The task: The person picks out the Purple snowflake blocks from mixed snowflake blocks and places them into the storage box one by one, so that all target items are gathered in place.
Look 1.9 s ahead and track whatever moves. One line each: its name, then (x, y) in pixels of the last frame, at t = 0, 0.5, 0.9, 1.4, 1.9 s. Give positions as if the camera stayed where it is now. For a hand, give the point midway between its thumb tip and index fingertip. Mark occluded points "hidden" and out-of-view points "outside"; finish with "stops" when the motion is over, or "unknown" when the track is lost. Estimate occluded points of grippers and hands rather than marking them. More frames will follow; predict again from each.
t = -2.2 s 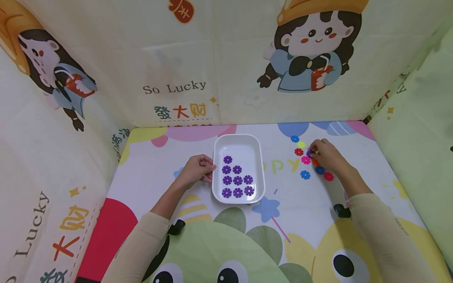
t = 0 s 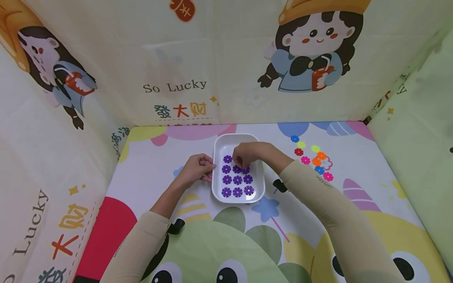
right hand: (242, 169) (242, 168) (242, 167) (240, 163) (253, 154)

